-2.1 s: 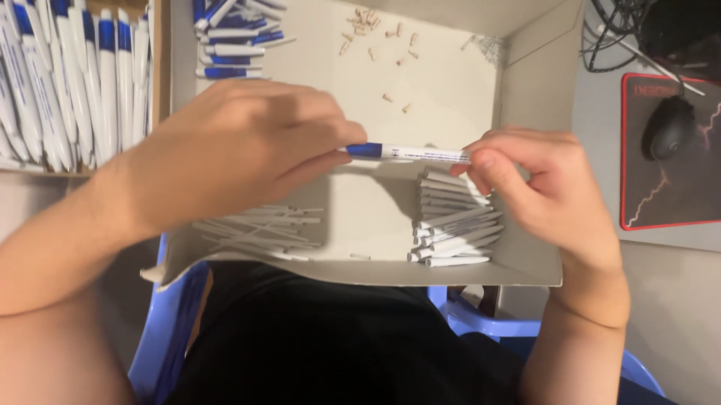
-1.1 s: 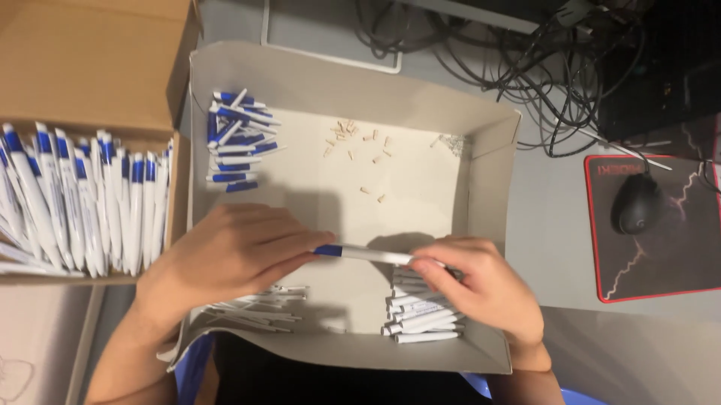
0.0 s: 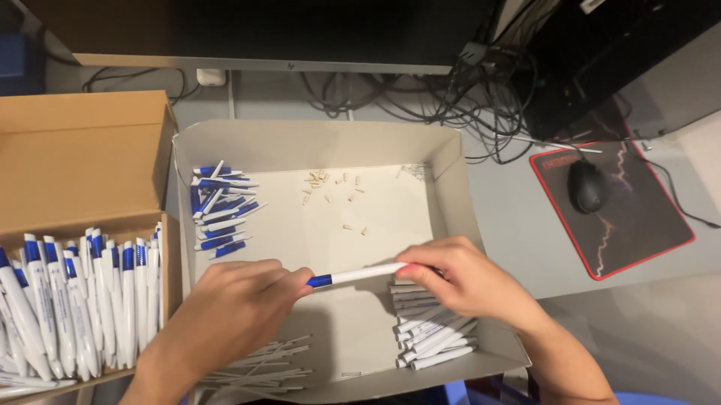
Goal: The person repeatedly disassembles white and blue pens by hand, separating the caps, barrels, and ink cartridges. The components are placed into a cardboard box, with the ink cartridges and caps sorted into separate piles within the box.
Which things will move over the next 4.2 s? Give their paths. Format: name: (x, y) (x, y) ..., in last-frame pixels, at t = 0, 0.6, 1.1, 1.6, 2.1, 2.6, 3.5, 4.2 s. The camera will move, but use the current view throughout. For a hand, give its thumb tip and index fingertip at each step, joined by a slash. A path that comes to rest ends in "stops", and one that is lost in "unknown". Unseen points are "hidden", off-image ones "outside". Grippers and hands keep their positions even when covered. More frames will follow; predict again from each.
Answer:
white pen barrel: (374, 271) (368, 282) (370, 290) (371, 292) stops
blue and white pen cap: (319, 281) (305, 301) (310, 308) stops
left hand: (294, 290)/(298, 283) (296, 317)/(305, 299) (300, 323)/(312, 307) stops
right hand: (400, 272)/(396, 277) (418, 273)/(411, 292) (417, 281)/(410, 293) (419, 278)/(419, 294) (421, 279)/(420, 293) (421, 275)/(425, 295) (419, 291)/(421, 295) (421, 281)/(419, 301)

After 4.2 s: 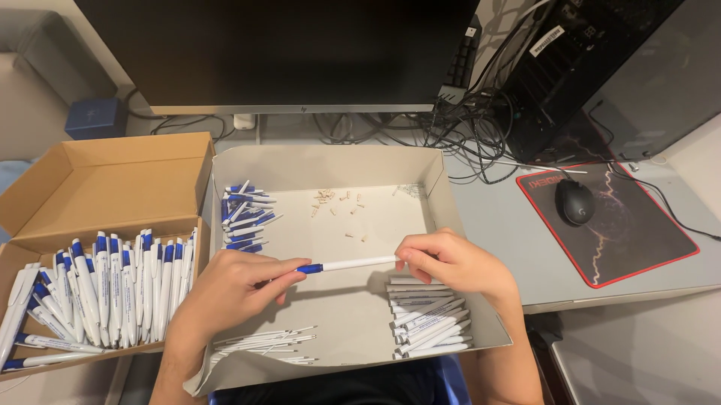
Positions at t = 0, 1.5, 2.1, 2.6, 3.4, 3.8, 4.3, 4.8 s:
white pen barrel: (360, 262) (361, 269) (359, 260) (366, 255) (381, 242) (381, 237) stops
blue and white pen cap: (309, 269) (311, 268) (313, 253) (318, 248) (316, 243) (304, 232) (312, 188) (331, 185)
left hand: (297, 277)/(312, 269) (301, 275)/(314, 264) (299, 256)/(310, 247) (304, 247)/(301, 251) (297, 243)/(314, 236) (290, 229)/(309, 228) (299, 193)/(305, 188) (325, 188)/(325, 185)
right hand: (404, 252)/(403, 276) (399, 261)/(396, 277) (400, 260)/(379, 265) (397, 265)/(392, 261) (405, 254)/(404, 249) stops

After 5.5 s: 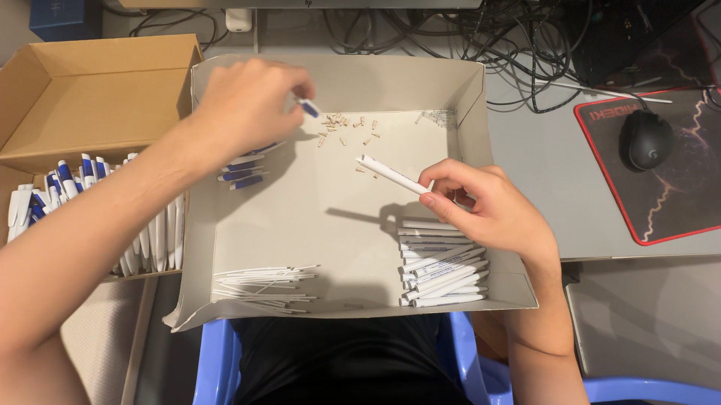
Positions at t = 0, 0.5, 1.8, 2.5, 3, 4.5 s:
white pen barrel: (395, 177) (394, 177) (393, 180) (389, 190) (390, 200) (430, 198)
blue and white pen cap: (309, 108) hidden hidden (274, 134) stops
thin white ink cartridge with spring: hidden hidden hidden (345, 181) (342, 197) (305, 196)
left hand: (290, 107)/(304, 101) (213, 106)/(225, 99) (198, 107)/(223, 119) (331, 186)/(333, 184) (322, 200)/(327, 203) (238, 205)/(239, 205)
right hand: (425, 199)/(425, 195) (423, 197)/(425, 195) (425, 199)/(425, 198) (423, 204)/(420, 200) (424, 211)/(421, 207) (463, 210)/(458, 205)

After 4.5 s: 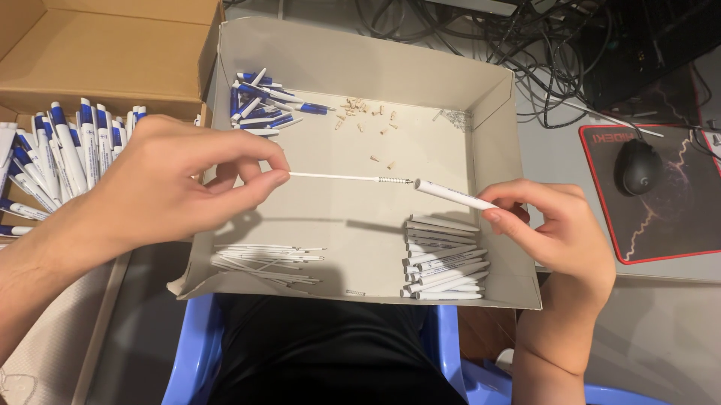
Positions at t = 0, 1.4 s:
white pen barrel: (455, 197) (443, 257)
right hand: (488, 212)/(483, 207) (478, 282)/(494, 277)

